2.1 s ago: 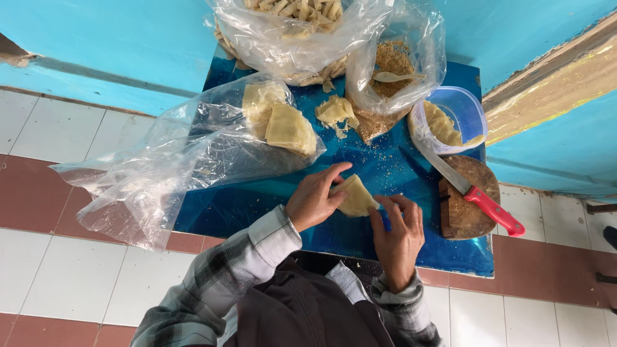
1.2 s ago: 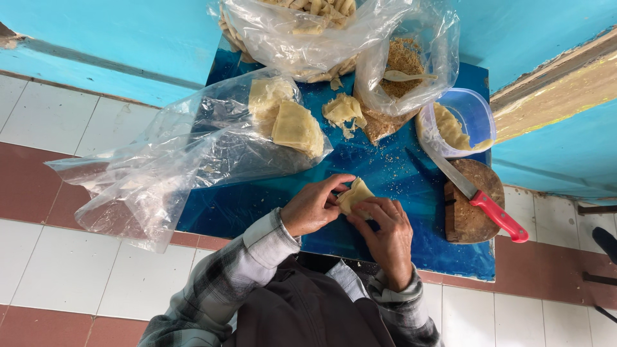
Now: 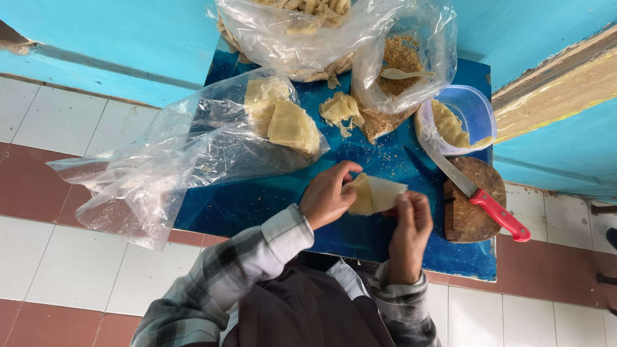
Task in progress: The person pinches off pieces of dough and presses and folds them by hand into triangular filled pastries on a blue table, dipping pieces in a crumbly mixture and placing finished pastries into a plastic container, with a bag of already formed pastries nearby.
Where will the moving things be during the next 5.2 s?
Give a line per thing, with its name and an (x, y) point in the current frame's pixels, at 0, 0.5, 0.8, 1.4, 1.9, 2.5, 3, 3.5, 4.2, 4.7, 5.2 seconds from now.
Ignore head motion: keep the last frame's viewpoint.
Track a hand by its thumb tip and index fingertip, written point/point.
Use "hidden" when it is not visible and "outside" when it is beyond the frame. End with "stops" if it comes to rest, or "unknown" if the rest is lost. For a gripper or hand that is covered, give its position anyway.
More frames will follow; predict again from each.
small stack of triangular pastry wrappers: (360, 196) (357, 176) (354, 174) (354, 174) (355, 172) (354, 173) stops
thin triangular pastry wrapper: (386, 194) (407, 195) (344, 206) (332, 209) stops
thin triangular pastry wrapper: hidden hidden hidden hidden hidden (380, 167) (393, 181) (366, 215) (371, 214) (353, 213) (356, 206)
thin triangular pastry wrapper: hidden hidden hidden hidden hidden hidden (361, 187) (309, 191) (316, 196) (310, 196) (364, 229)
left hand: (353, 189)/(356, 169) (342, 177)/(341, 157) (334, 210)/(336, 200) (333, 211)/(335, 196) (337, 200)/(348, 178) (345, 196)/(346, 174) (355, 191)/(357, 177) (305, 195)/(310, 181) (311, 199)/(317, 185) (306, 198)/(311, 185) (354, 241)/(362, 226)
right hand: (402, 197)/(398, 196) (418, 202)/(420, 203) (344, 232)/(344, 224) (350, 191)/(356, 181) (366, 183)/(366, 174) (389, 171)/(388, 166) (411, 185)/(409, 183) (372, 228)/(373, 226) (386, 219)/(387, 214) (352, 237)/(348, 227) (388, 233)/(373, 222)

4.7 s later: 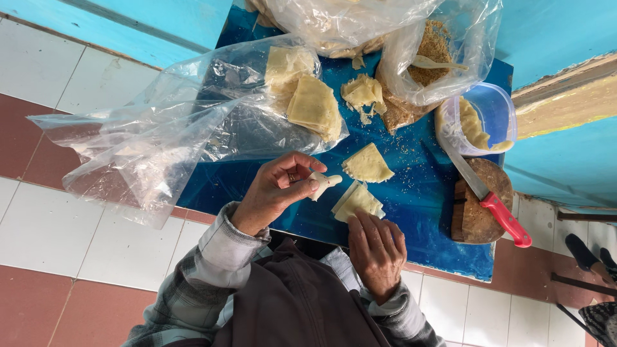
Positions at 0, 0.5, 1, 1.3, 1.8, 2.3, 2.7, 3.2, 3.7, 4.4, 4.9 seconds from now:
thin triangular pastry wrapper: (324, 184) (373, 223) (360, 209) (358, 213) stops
left hand: (315, 185)/(321, 171) (361, 233)/(370, 219) (348, 213)/(353, 194) (342, 223)/(345, 202) (345, 207)/(345, 200) (342, 164)/(338, 162) (351, 166)/(344, 163) (361, 159)/(351, 160) (355, 159)/(349, 159) stops
right hand: (354, 227)/(353, 217) (392, 227)/(377, 214) (369, 211)/(377, 196) (364, 220)/(371, 210) (382, 200)/(389, 191) (356, 173)/(364, 164) (366, 162)/(368, 156) (370, 162)/(370, 156) (372, 158)/(371, 156) (364, 168)/(365, 159) (376, 152)/(373, 147)

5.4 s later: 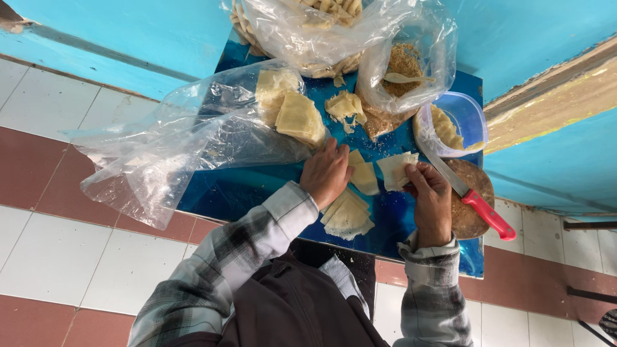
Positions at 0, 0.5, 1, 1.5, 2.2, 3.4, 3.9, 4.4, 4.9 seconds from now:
small stack of triangular pastry wrappers: (362, 174) (364, 142) (353, 138) (353, 133) stops
thin triangular pastry wrapper: (397, 171) (403, 185) (350, 221) (351, 225) (351, 225) hidden hidden hidden hidden
thin pastry wrapper for a filled roll: hidden hidden hidden (364, 153) (390, 183) (350, 225) (354, 230) (355, 233) (356, 237)
left hand: (351, 171)/(341, 159) (364, 132)/(359, 122) (337, 171)/(337, 165) (339, 151)/(344, 142) (338, 162)/(342, 161) (333, 195)/(329, 191) (333, 198)/(328, 195) (343, 213)/(334, 195) (345, 227)/(351, 183)
right hand: (413, 167)/(409, 165) (414, 187)/(411, 183) (349, 241)/(346, 228) (358, 157)/(361, 148) (398, 187)/(398, 183) (379, 221)/(382, 220) (361, 252)/(358, 243) (360, 214)/(366, 196) (356, 224)/(357, 197)

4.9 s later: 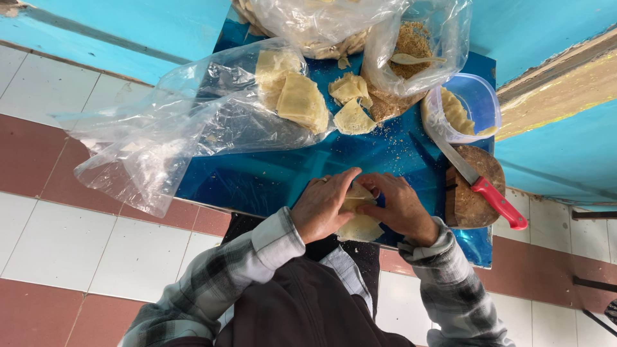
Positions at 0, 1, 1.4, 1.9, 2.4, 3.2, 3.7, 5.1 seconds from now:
small stack of triangular pastry wrappers: (354, 119) (354, 119) (300, 98) (294, 95) hidden hidden hidden hidden
thin pastry wrapper for a filled roll: (360, 226) (359, 189) stops
left hand: (348, 215)/(355, 171) (340, 145)/(349, 134) (300, 100)/(302, 94) (278, 79)/(285, 75) (300, 99)/(298, 86) (350, 185)/(355, 175) (344, 201)/(348, 191) (345, 201)/(348, 192)
right hand: (360, 213)/(361, 185) (377, 133)/(380, 121) (361, 127)/(361, 117) (331, 107)/(311, 98) (420, 121)/(437, 97) (429, 119)/(450, 102) (390, 193)/(362, 174) (430, 92)/(432, 79)

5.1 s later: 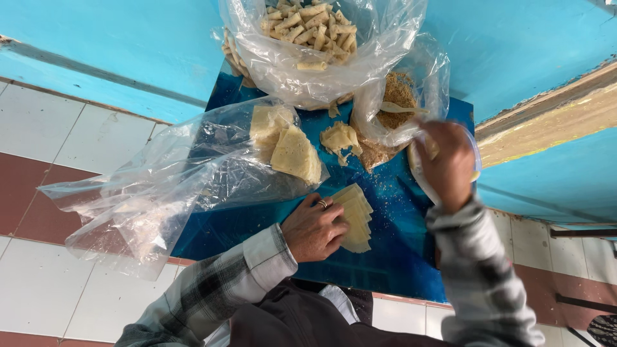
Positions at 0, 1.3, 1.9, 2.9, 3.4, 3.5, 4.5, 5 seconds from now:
small pale plastic spoon: (398, 109) (408, 113) (394, 114) (361, 224) (361, 232) (361, 232) (396, 119) (396, 119)
left hand: (338, 241)/(340, 232) (320, 233)/(323, 228) (319, 233)/(320, 230) (335, 228)/(338, 210) (348, 231)/(347, 204) (346, 232)/(347, 205) (332, 239)/(328, 231) (332, 235)/(328, 232)
right hand: (416, 137)/(417, 126) (425, 112)/(417, 108) (407, 103)/(403, 103) (378, 225)/(376, 219) (376, 237)/(374, 230) (376, 237)/(374, 230) (406, 134)/(420, 122) (365, 248)/(370, 244)

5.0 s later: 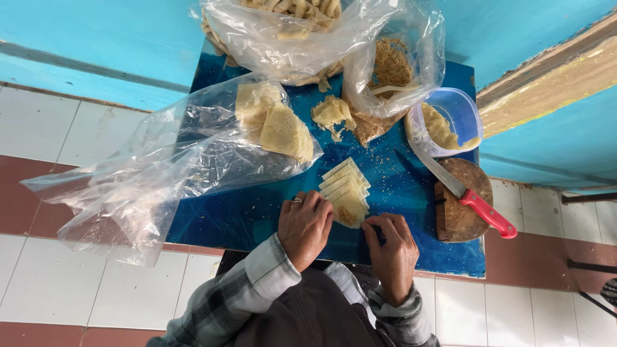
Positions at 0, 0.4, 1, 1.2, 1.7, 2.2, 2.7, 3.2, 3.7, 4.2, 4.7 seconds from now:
thin pastry wrapper for a filled roll: (348, 212) (350, 213) (348, 210) (349, 209) (345, 201) (348, 202) (346, 201) (349, 199) (348, 194) (352, 185) (398, 144)
left hand: (332, 214)/(328, 211) (336, 216)/(332, 213) (335, 226)/(344, 211) (335, 222)/(338, 216) (341, 210)/(337, 206) (343, 210)/(338, 207) (344, 208)/(338, 203) (342, 199)/(338, 199) (341, 197)/(341, 191) (351, 186)/(346, 182) (348, 174)/(348, 173)
right hand: (365, 224)/(371, 220) (361, 223)/(368, 217) (349, 233)/(355, 219) (348, 232)/(351, 214) (346, 214)/(349, 205) (350, 217)/(349, 209) (353, 212)/(355, 208) (354, 203)/(356, 200) (352, 201)/(355, 193) (357, 195)/(359, 183) (406, 146)/(406, 134)

